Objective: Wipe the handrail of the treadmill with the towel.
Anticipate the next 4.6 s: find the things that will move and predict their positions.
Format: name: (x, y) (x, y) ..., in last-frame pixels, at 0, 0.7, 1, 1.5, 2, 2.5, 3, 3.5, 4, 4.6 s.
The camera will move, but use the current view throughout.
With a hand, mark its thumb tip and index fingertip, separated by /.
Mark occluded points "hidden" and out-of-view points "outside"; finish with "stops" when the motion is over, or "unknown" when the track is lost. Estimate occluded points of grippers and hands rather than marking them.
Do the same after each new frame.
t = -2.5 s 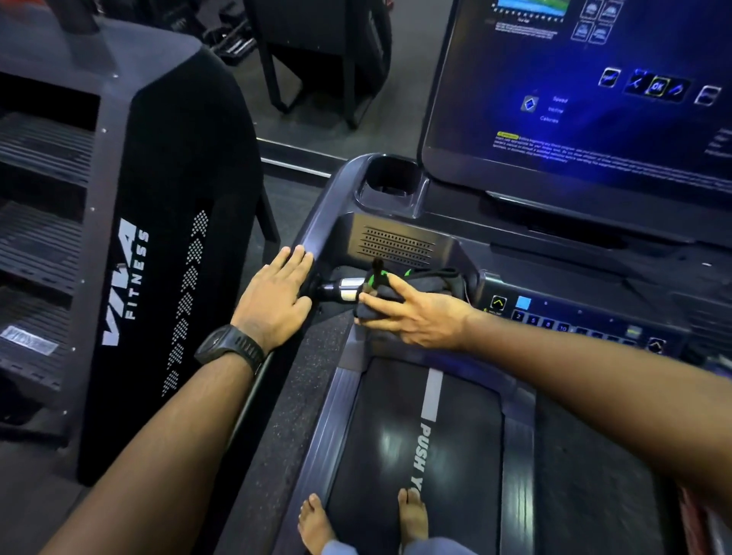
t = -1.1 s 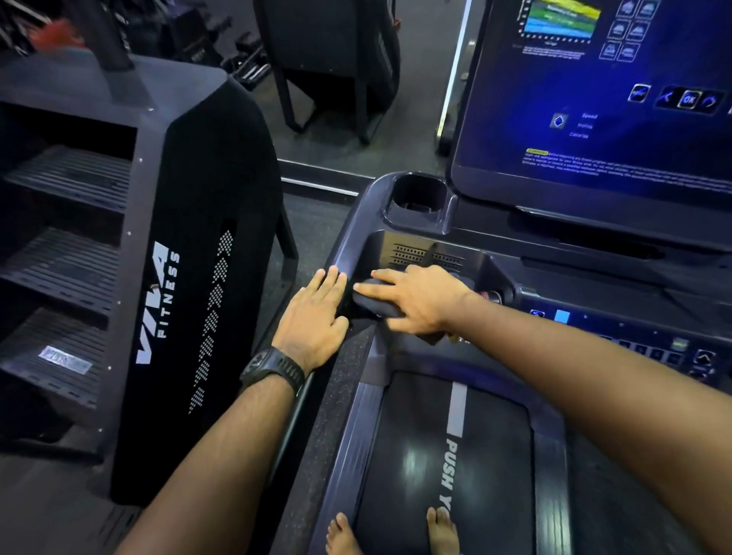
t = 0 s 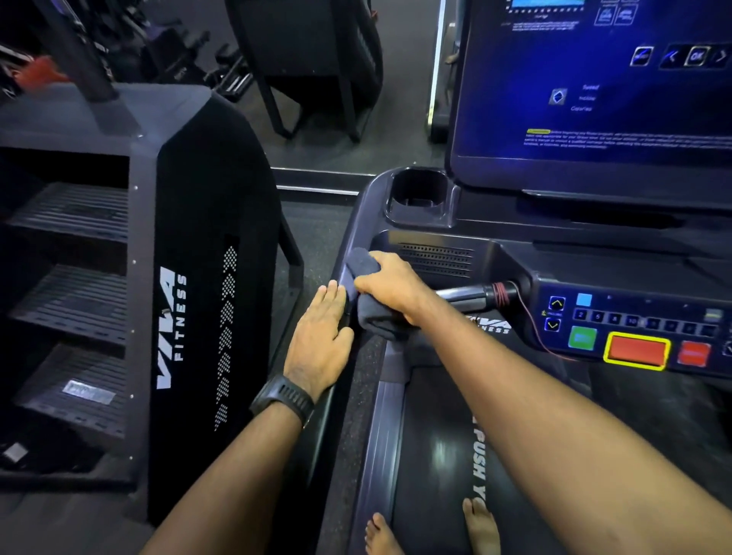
dark gray towel: (375, 302) (355, 360) (352, 379) (347, 373) (348, 395) (339, 412) (341, 423) (325, 458) (328, 503) (312, 535)
left hand: (341, 327)/(341, 282) (333, 348)/(335, 306) (333, 359)/(337, 312) (339, 361)/(332, 326) (338, 373)/(331, 340) (333, 393)/(326, 357) (326, 413)/(320, 375) (318, 447)/(312, 399) (311, 476)/(309, 427) (296, 534)/(295, 472)
right hand: (360, 290)/(360, 284) (342, 349)/(352, 326) (346, 359)/(368, 336) (344, 366)/(367, 334) (345, 370)/(367, 345) (340, 399)/(365, 365) (340, 404)/(365, 375) (327, 451)/(356, 410) (321, 480)/(348, 435) (308, 531)/(343, 474)

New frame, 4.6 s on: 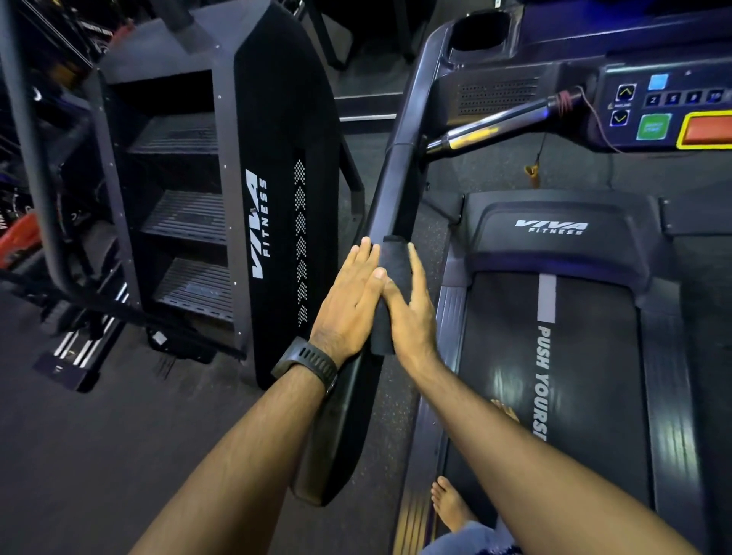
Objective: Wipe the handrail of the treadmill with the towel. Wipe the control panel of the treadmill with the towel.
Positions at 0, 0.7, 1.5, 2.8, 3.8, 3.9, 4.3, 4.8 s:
dark gray towel: (389, 291) (384, 347) (369, 396) (364, 428) outside outside (197, 436) (194, 373)
left hand: (378, 271)/(373, 246) (363, 309)/(364, 281) (354, 370)/(350, 333) (338, 461)/(329, 403) outside outside/(106, 551) (167, 421)/(181, 405) (170, 360)/(181, 346)
right hand: (386, 280)/(412, 255) (379, 330)/(407, 300) (362, 379)/(393, 344) (356, 422)/(389, 388) outside/(164, 549) outside/(151, 536) (194, 419)/(220, 393) (196, 361)/(215, 349)

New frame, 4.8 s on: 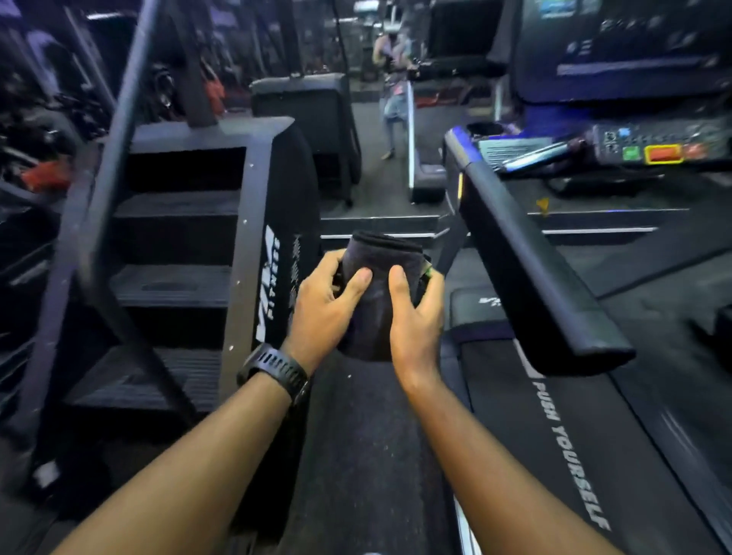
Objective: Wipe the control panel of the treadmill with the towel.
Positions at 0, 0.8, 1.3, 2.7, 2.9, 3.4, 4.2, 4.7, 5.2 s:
dark gray towel: (377, 295) (411, 166) (446, 133) (441, 134) (440, 134) (441, 139) (452, 153) (445, 153) (457, 163)
left hand: (367, 265)/(367, 260) (406, 147)/(410, 146) (449, 119)/(458, 116) (445, 126)/(451, 129) (445, 118)/(453, 133) (443, 124)/(456, 136) (445, 129)/(459, 141) (443, 132)/(461, 143) (445, 137)/(469, 149)
right hand: (399, 265)/(406, 263) (423, 140)/(438, 147) (453, 119)/(477, 120) (437, 126)/(441, 135) (443, 127)/(441, 135) (444, 138)/(440, 132) (452, 143)/(455, 149) (448, 146)/(450, 149) (454, 155)/(457, 160)

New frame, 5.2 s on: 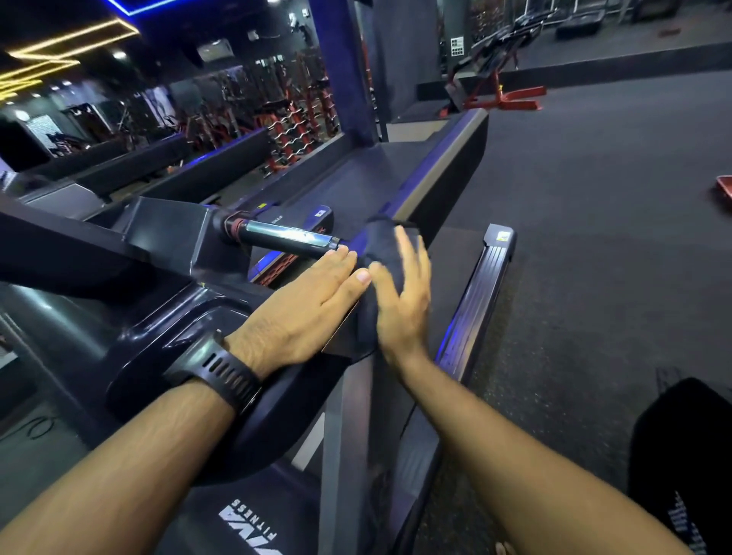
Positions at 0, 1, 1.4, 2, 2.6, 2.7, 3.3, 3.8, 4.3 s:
dark gray towel: (381, 272) (402, 242) (419, 231) (408, 207) (427, 200) (415, 215) (430, 211) (425, 198) (439, 204)
left hand: (369, 278)/(355, 256) (395, 268)/(374, 219) (405, 257)/(386, 209) (413, 244)/(393, 202) (411, 248)/(396, 200) (412, 248)/(398, 199) (430, 234)/(406, 194) (439, 222)/(413, 182) (433, 222)/(419, 172)
right hand: (382, 264)/(406, 231) (403, 239)/(421, 202) (414, 226)/(427, 202) (389, 188)/(379, 184) (414, 195)/(411, 180) (408, 212)/(407, 191) (419, 211)/(428, 185) (425, 198)/(433, 171) (432, 202)/(448, 180)

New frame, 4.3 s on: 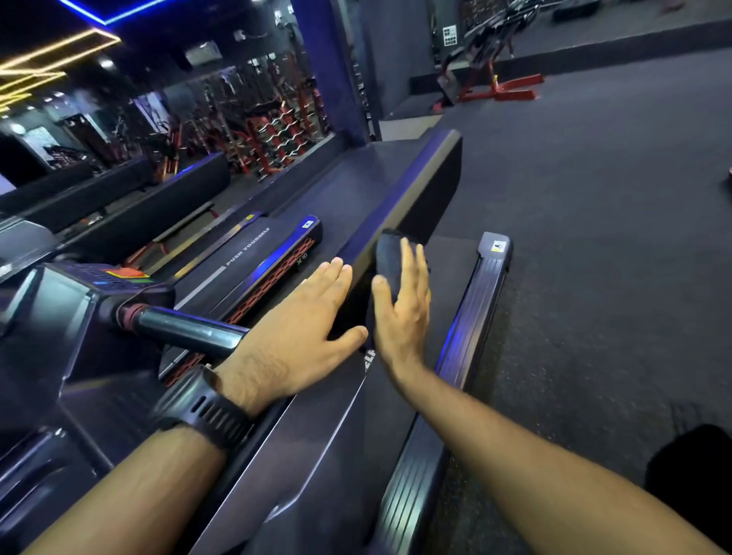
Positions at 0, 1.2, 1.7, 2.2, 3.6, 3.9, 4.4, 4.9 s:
dark gray towel: (389, 275) (412, 207) (436, 192) (418, 179) (445, 154) (439, 152) (459, 151) (496, 108)
left hand: (369, 319)/(351, 248) (414, 248)/(392, 196) (419, 238)/(400, 187) (428, 223)/(411, 175) (448, 189)/(429, 150) (450, 185)/(432, 149) (452, 174)/(436, 144) (498, 104)/(492, 87)
right hand: (379, 275)/(400, 241) (409, 208)/(418, 177) (423, 192)/(438, 169) (419, 179)/(422, 150) (443, 152)/(448, 129) (439, 154)/(438, 128) (458, 142)/(468, 127) (512, 89)/(523, 85)

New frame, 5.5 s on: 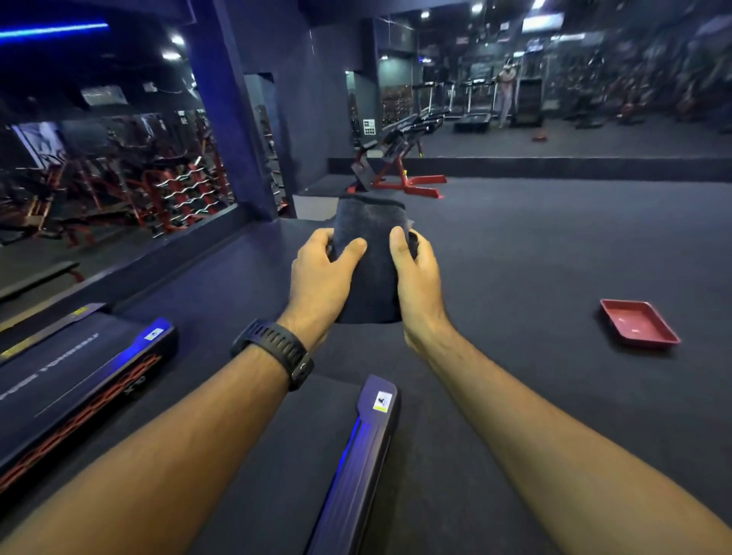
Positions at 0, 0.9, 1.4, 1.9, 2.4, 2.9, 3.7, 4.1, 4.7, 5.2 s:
dark gray towel: (371, 261) (337, 161) (293, 161) (214, 182) (139, 210) outside outside hidden hidden hidden
left hand: (364, 233)/(357, 235) (327, 143)/(328, 154) (286, 146)/(283, 157) (210, 166)/(208, 177) (134, 191)/(129, 202) outside outside unknown
right hand: (387, 225)/(387, 230) (339, 140)/(334, 146) (289, 140)/(276, 150) (200, 165)/(192, 173) (111, 191)/(95, 201) outside outside unknown

